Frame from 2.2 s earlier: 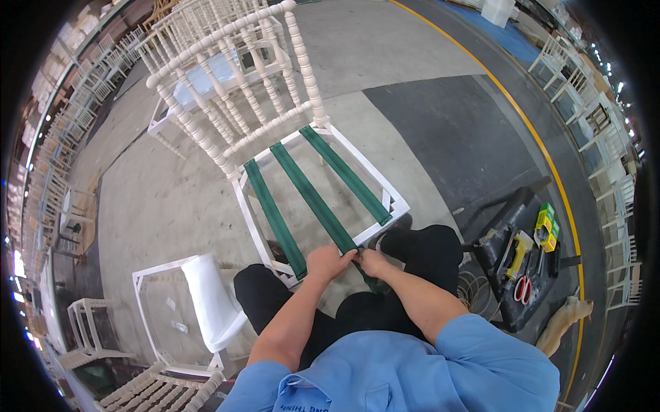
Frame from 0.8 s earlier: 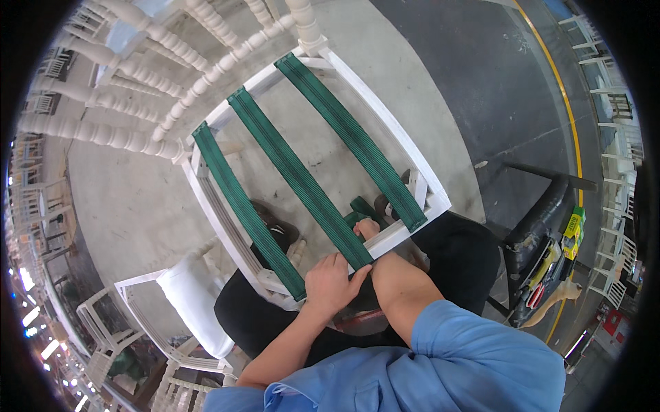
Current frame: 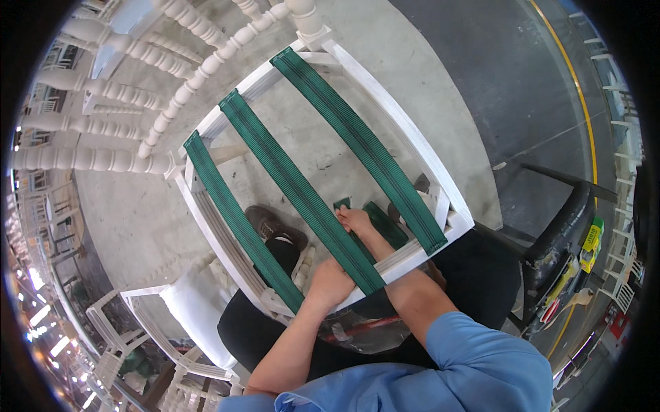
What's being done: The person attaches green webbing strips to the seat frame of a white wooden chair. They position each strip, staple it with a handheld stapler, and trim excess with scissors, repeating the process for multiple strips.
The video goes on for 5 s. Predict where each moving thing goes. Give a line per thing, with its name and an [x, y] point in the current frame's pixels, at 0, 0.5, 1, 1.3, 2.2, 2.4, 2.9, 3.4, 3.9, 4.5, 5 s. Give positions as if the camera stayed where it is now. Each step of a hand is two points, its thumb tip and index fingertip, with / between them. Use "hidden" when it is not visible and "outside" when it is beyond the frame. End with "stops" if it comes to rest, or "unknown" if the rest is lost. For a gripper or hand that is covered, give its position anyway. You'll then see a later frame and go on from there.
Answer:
yellow pneumatic stapler: [563, 280] [563, 280] [563, 280] [563, 280] [565, 314] [461, 337] [421, 302] [418, 299] [407, 304] [476, 338] [466, 348]
left hand: [360, 264]/[355, 262] [370, 266]/[369, 263] [362, 254]/[360, 250] [363, 248]/[364, 252] [374, 251]/[375, 253] [377, 250]/[376, 252] [379, 248]/[377, 250] [379, 248]/[377, 254] [373, 250]/[378, 253] [360, 286]/[359, 267] [393, 288]/[388, 270]
right hand: [335, 202]/[331, 217] [311, 210]/[301, 216] [356, 269]/[357, 274] [493, 283]/[484, 278] [558, 304]/[564, 280] [448, 328]/[452, 312] [393, 300]/[402, 287] [390, 300]/[399, 286] [383, 307]/[391, 296] [464, 339]/[461, 327] [450, 355]/[449, 342]

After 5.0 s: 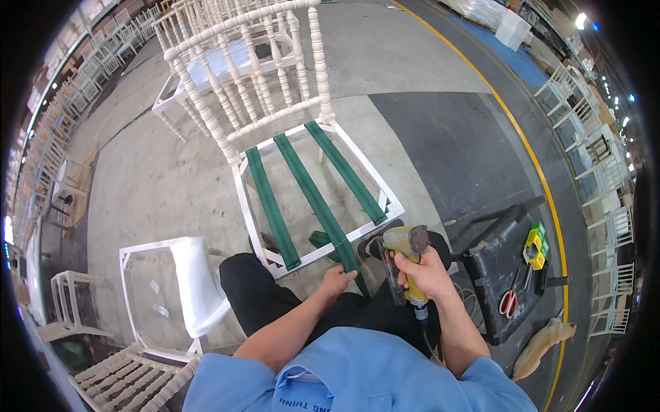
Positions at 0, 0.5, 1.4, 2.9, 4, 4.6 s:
yellow pneumatic stapler: [406, 260] [377, 249] [363, 248] [507, 258] stops
red-handled scissors: [510, 298] [510, 298] [510, 298] [510, 298] [397, 241] [375, 239]
left hand: [357, 273]/[354, 266] [329, 221]/[337, 225] [330, 221]/[339, 224] [334, 259]/[326, 249] [325, 231]/[334, 236] [323, 229]/[335, 228]
right hand: [394, 256]/[393, 256] [362, 248]/[366, 248] [347, 249]/[355, 249] [509, 264]/[509, 272] [396, 253]/[395, 231] [378, 248]/[372, 232]

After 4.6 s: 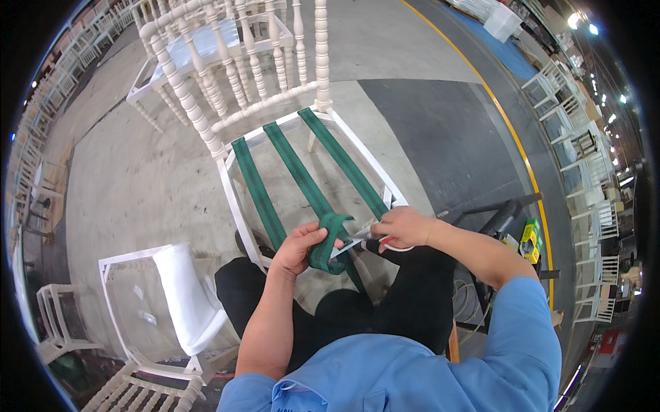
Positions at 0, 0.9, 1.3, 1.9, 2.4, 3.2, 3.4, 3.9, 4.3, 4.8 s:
red-handled scissors: [379, 238] [509, 287] stops
green webbing strip: [301, 177] [313, 184] stops
long green webbing strip: [328, 245] [326, 240] [329, 246] [334, 236] [345, 231] [339, 237] [334, 250] [333, 260] [332, 258] [322, 240]
left hand: [325, 230]/[337, 228] [321, 239]/[313, 244] [328, 255]/[320, 260] [332, 244]/[324, 249] [342, 239]/[335, 242] [311, 218]/[318, 217] [313, 234]/[318, 230] [310, 242]/[314, 244] [313, 241]/[309, 239] [301, 208]/[294, 205]
right hand: [382, 247]/[376, 230] [462, 301]/[463, 293] [451, 312]/[445, 315] [450, 306]/[444, 314] [451, 297]/[446, 302] [348, 274]/[344, 270] [348, 262]/[342, 253] [329, 239]/[326, 231] [327, 234]/[323, 227] [310, 198]/[307, 194]

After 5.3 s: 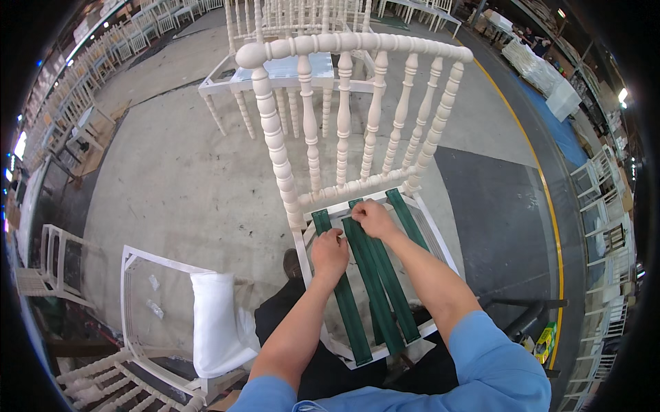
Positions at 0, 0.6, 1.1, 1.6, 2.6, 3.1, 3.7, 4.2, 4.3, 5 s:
yellow pneumatic stapler: [526, 347] hidden hidden [524, 352] [531, 345] [381, 225] [363, 220] [359, 221] stops
long green webbing strip: [371, 280] [369, 265] [371, 268] [372, 274] [374, 286] [359, 280] [355, 283] [354, 281] [353, 281] [352, 286]
left hand: [346, 241]/[341, 234] [349, 241]/[340, 219] [350, 238]/[337, 214] unknown
right hand: [353, 216]/[354, 215] [340, 206]/[342, 208] [357, 206]/[357, 205] [523, 342]/[527, 346] [532, 327]/[538, 318] [369, 212]/[371, 214] [350, 213]/[355, 219] [346, 215]/[353, 221] stops

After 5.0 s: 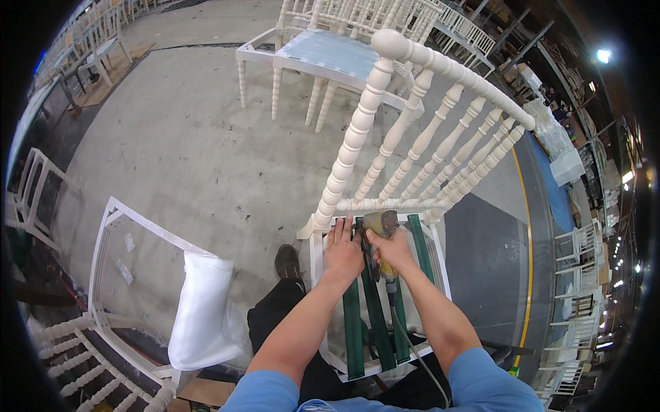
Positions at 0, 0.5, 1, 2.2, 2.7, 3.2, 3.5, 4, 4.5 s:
yellow pneumatic stapler: [382, 240] [387, 241] [447, 270] [438, 357] [431, 367] [442, 368] [442, 373] [442, 373] [463, 352]
long green webbing strip: [374, 304] [375, 304] [408, 323] stops
silver strip of staples: hidden hidden hidden [488, 406] [488, 391] [457, 366] [449, 362] hidden hidden
left hand: [358, 249]/[357, 229] [360, 249]/[356, 229] [393, 254]/[387, 254] [429, 375]/[436, 350] [430, 379]/[432, 353] [444, 386]/[441, 357] [447, 393]/[442, 361] [447, 381]/[449, 374] [453, 377]/[446, 362]
right hand: [367, 230]/[370, 238] [374, 228]/[376, 235] [454, 252]/[441, 252] [482, 410]/[484, 411] [482, 401]/[481, 400] [461, 376]/[459, 375] [453, 373]/[451, 374] [455, 350]/[435, 359] [478, 343]/[458, 348]

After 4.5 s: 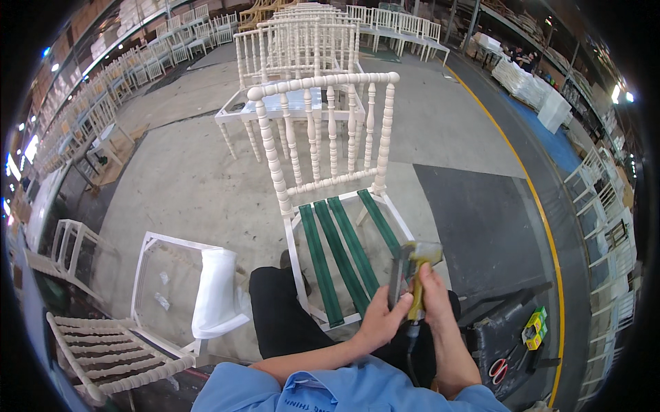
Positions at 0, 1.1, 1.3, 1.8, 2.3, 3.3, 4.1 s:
yellow pneumatic stapler: [415, 273] [337, 204] [334, 206] [331, 207] [332, 207] [541, 316] [514, 332]
left hand: [408, 296]/[403, 287] [334, 244]/[346, 250] [335, 247]/[346, 254] [336, 249]/[347, 255] [337, 249]/[347, 255] [329, 229]/[329, 227] [360, 307]/[373, 314]
right hand: [427, 261]/[413, 274] [330, 202]/[335, 205] [328, 204]/[333, 210] [325, 207]/[329, 210] [327, 207]/[331, 211] [545, 299]/[543, 304] [516, 330]/[518, 331]

